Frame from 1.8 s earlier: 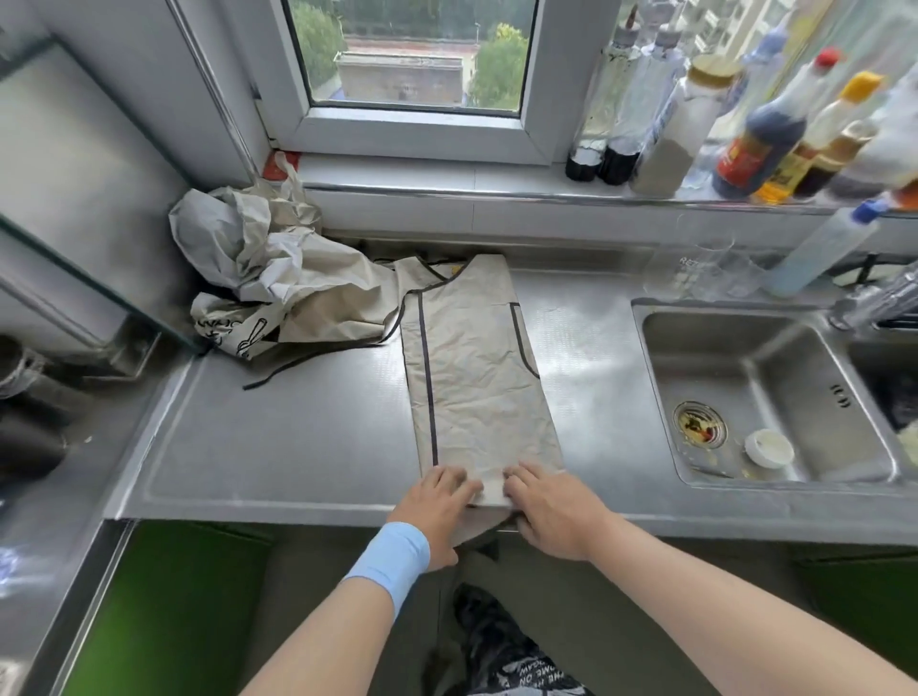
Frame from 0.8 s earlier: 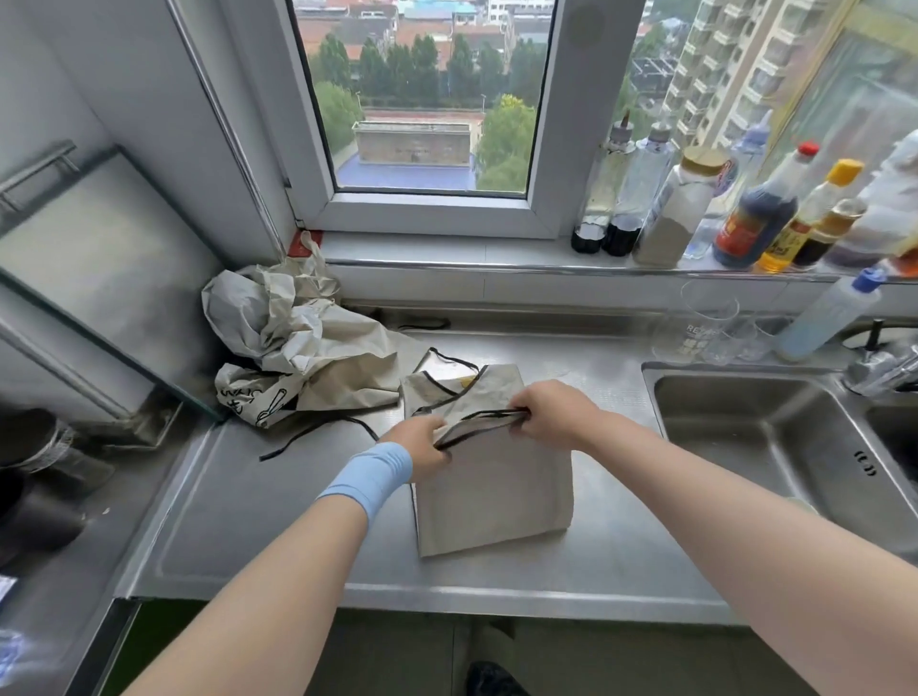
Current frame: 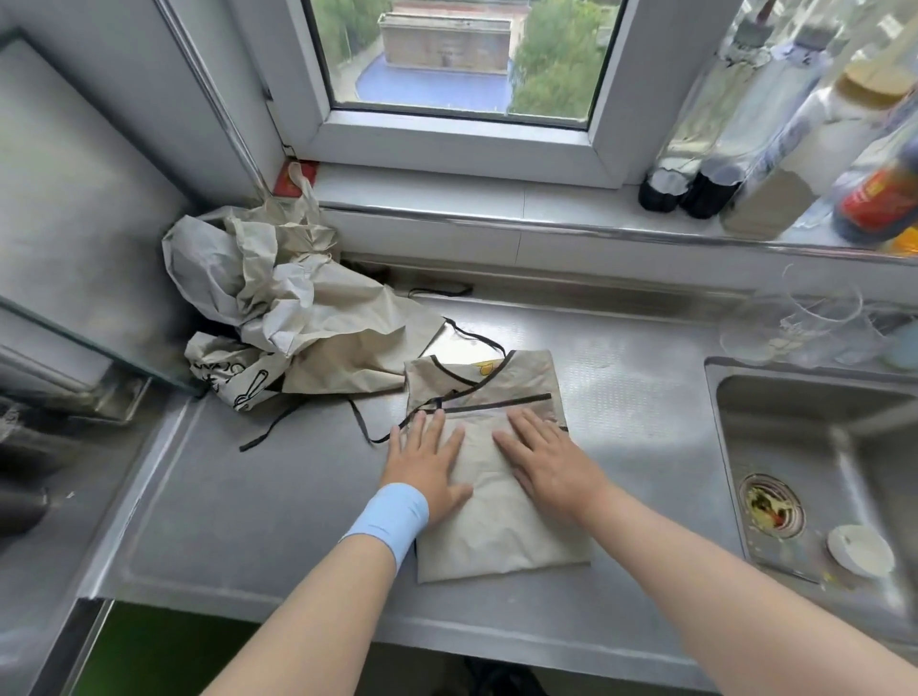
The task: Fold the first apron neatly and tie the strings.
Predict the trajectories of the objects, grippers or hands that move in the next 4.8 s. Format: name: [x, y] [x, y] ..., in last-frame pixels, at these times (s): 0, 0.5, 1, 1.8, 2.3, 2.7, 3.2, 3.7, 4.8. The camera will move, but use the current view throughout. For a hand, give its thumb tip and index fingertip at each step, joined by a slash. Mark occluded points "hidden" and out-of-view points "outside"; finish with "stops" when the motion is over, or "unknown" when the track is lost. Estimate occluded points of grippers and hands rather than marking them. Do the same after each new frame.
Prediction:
beige apron with dark trim and yellow print: [491, 462] [491, 458] [490, 467] [479, 441] [492, 431] [476, 442] [473, 433] [474, 425] [467, 412]
left hand: [468, 484]/[459, 424] [479, 541]/[471, 498] [442, 526]/[466, 522] [429, 421]/[413, 429] [478, 449]/[471, 434] [459, 441]/[454, 407] [455, 466]/[458, 457] [448, 481]/[443, 449] [423, 400]/[406, 394]
right hand: [518, 471]/[509, 447] [541, 579]/[521, 518] [523, 547]/[536, 515] [526, 398]/[547, 399] [523, 395]/[539, 374] [495, 421]/[499, 377] [514, 425]/[499, 401] [523, 452]/[530, 446] [497, 376]/[518, 379]

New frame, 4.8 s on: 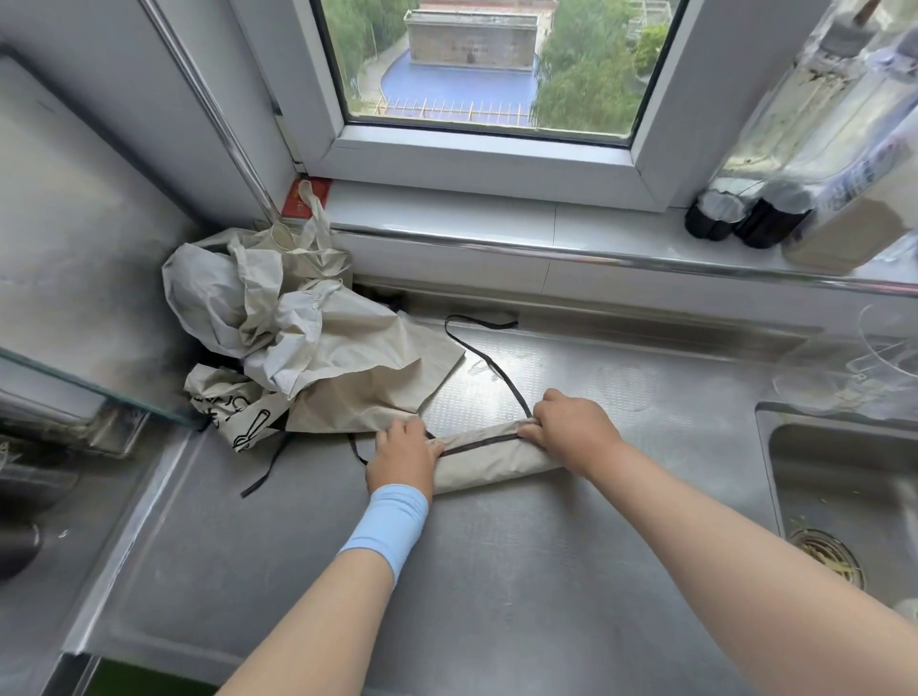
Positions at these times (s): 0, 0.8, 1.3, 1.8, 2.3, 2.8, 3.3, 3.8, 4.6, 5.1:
beige apron with dark trim and yellow print: [485, 458] [481, 449] [477, 445] [492, 441] [484, 443] [406, 458] [268, 458] [274, 429] [203, 349] [166, 312]
left hand: [437, 443]/[418, 435] [451, 484]/[440, 471] [432, 437]/[429, 438] [456, 469]/[488, 417] [452, 455]/[483, 436] [366, 488]/[411, 461] [249, 511]/[294, 471] [238, 480]/[286, 442] [260, 409]/[298, 342] [195, 373]/[239, 325]
right hand: [519, 420]/[542, 421] [523, 453]/[530, 451] [517, 419]/[533, 416] [517, 432]/[500, 420] [518, 433]/[512, 435] [446, 470]/[457, 448] [327, 448]/[321, 386] [342, 387]/[319, 360] [107, 354]/[209, 349] [212, 327]/[206, 361]

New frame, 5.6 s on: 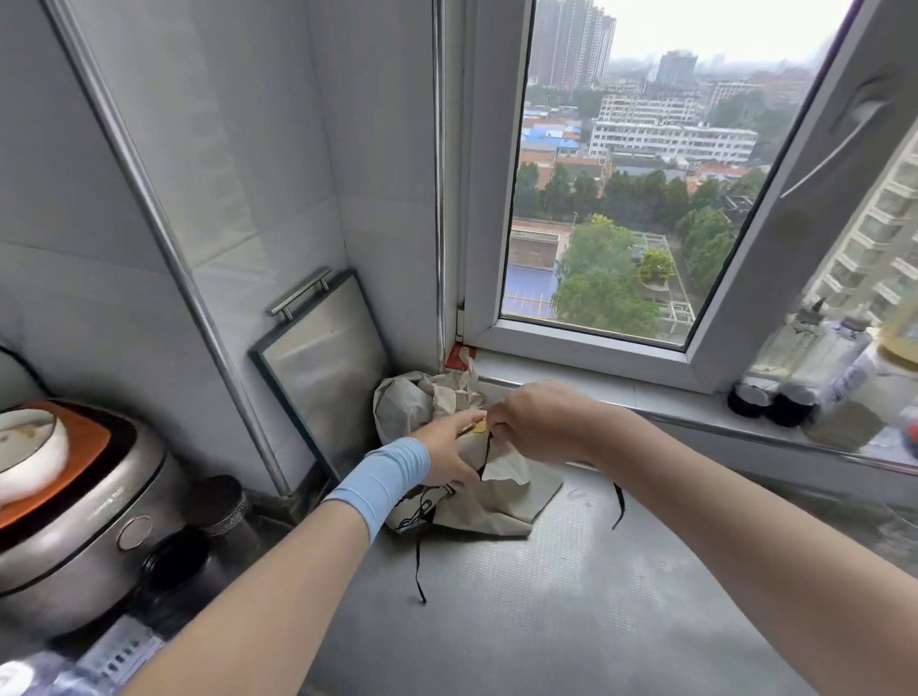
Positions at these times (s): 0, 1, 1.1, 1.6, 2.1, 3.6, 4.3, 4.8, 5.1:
beige apron with dark trim and yellow print: [485, 452] [468, 427] [468, 430] [499, 488] [488, 505] [584, 635] [588, 655] stops
left hand: [481, 485]/[492, 421] [446, 391]/[481, 422] [454, 396]/[477, 427] [488, 461]/[488, 461] [464, 477]/[465, 481] [572, 601]/[574, 614] [578, 619]/[586, 628] [571, 630]/[580, 606] [570, 622]/[577, 629]
right hand: [497, 423]/[502, 436] [500, 484]/[503, 496] [509, 484]/[507, 503] [521, 442]/[527, 456] [493, 475]/[496, 489] [583, 613]/[579, 601] [590, 621]/[591, 622] [579, 629]/[587, 638] [587, 626]/[600, 643]

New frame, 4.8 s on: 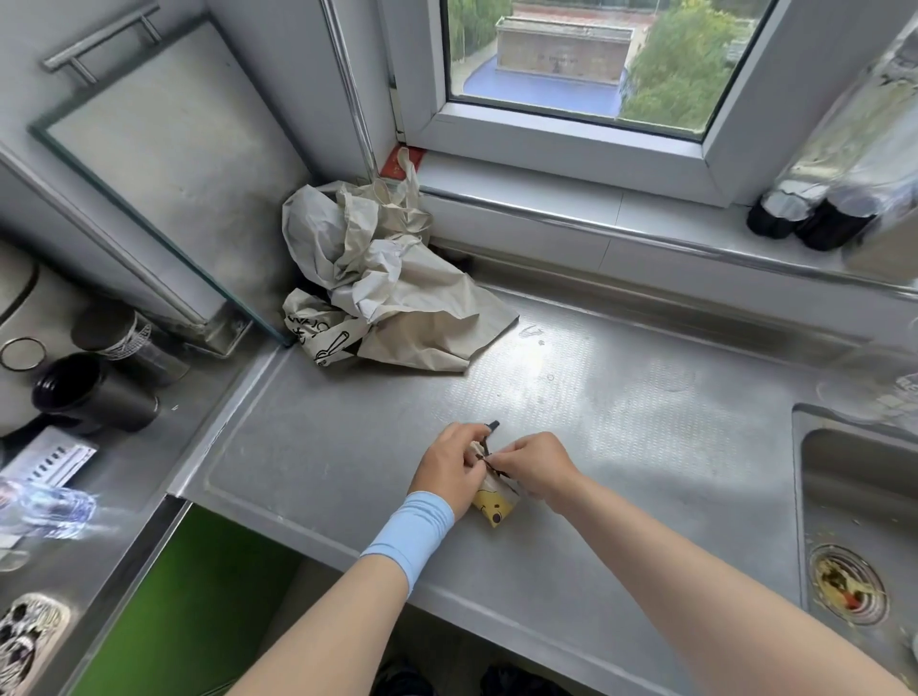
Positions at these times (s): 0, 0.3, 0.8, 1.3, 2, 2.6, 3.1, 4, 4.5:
beige apron with dark trim and yellow print: [491, 488] [487, 492] [484, 491] [477, 478] [473, 474] [469, 474] [471, 465] [506, 473] [519, 471]
left hand: [477, 464]/[492, 443] [479, 457]/[487, 463] [476, 448]/[490, 445] [443, 457]/[464, 469] [459, 481]/[463, 494] [469, 488]/[459, 498] [456, 464]/[461, 472] [516, 439]/[518, 449] [531, 453]/[527, 454]
right hand: [491, 463]/[499, 471] [493, 462]/[502, 478] [488, 456]/[489, 467] [488, 468]/[489, 470] [484, 470]/[486, 473] [478, 477]/[482, 479] [491, 460]/[498, 470] [514, 449]/[523, 458] [530, 453]/[533, 459]

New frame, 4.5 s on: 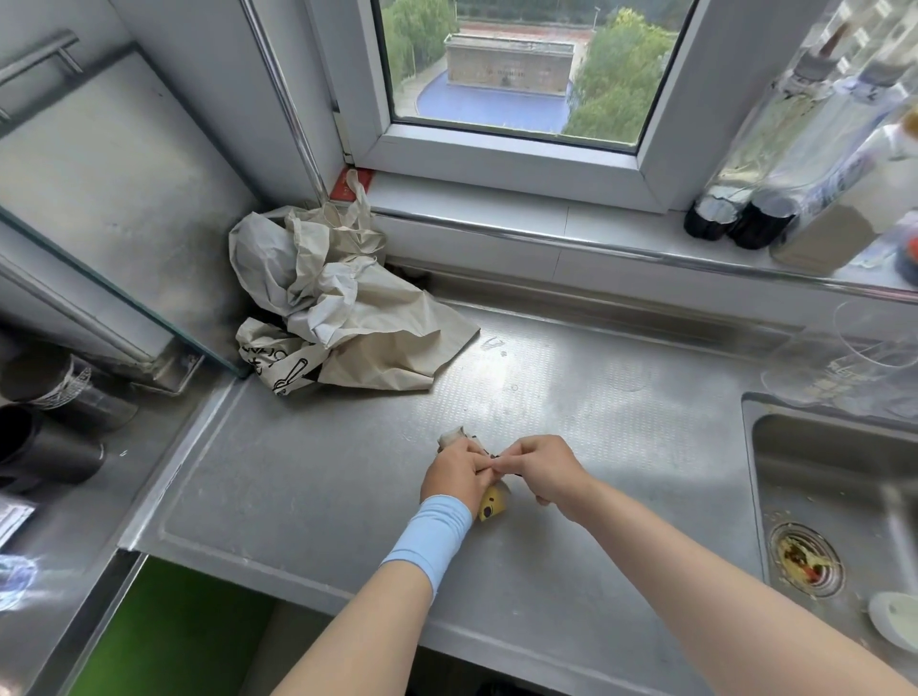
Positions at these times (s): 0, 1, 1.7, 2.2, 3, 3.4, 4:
beige apron with dark trim and yellow print: [488, 485] [489, 483] [480, 482] [478, 480] [487, 479] [472, 477] [462, 483]
left hand: [499, 466]/[495, 468] [488, 466]/[493, 471] [480, 457]/[491, 457] [467, 460]/[475, 466] [482, 466]/[482, 468] [461, 495]/[472, 485] [452, 476]/[445, 498]
right hand: [497, 467]/[500, 472] [506, 478]/[503, 483] [481, 470]/[483, 468] [496, 471]/[499, 472] [500, 461]/[474, 451] [515, 450]/[505, 452] [496, 477]/[473, 440]

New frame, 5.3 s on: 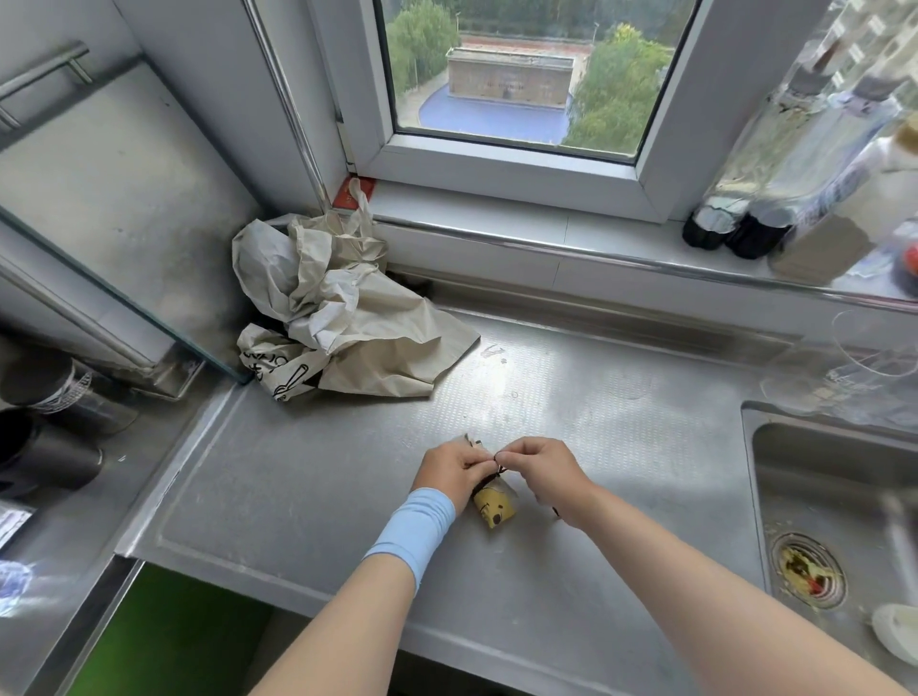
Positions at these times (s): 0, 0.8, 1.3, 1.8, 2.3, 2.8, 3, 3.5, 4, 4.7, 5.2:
beige apron with dark trim and yellow print: [489, 488] [492, 491] [495, 479] [485, 480] [486, 479] [485, 479] [483, 479] [485, 480] [483, 472] [469, 451] [465, 451]
left hand: [495, 464]/[499, 465] [508, 473]/[500, 478] [484, 457]/[494, 461] [477, 459]/[489, 460] [487, 459]/[490, 466] [466, 462]/[475, 474] [464, 458]/[474, 473] [458, 464]/[467, 474] [451, 464]/[463, 461] [441, 448]/[453, 448] [429, 449]/[442, 452]
right hand: [503, 460]/[502, 466] [509, 446]/[506, 452] [490, 475]/[502, 472] [486, 468]/[487, 463] [497, 466]/[495, 468] [511, 466]/[514, 468] [499, 463]/[503, 466] [522, 476]/[528, 484] [513, 451]/[516, 463] [488, 439]/[485, 445] [483, 441]/[485, 449]

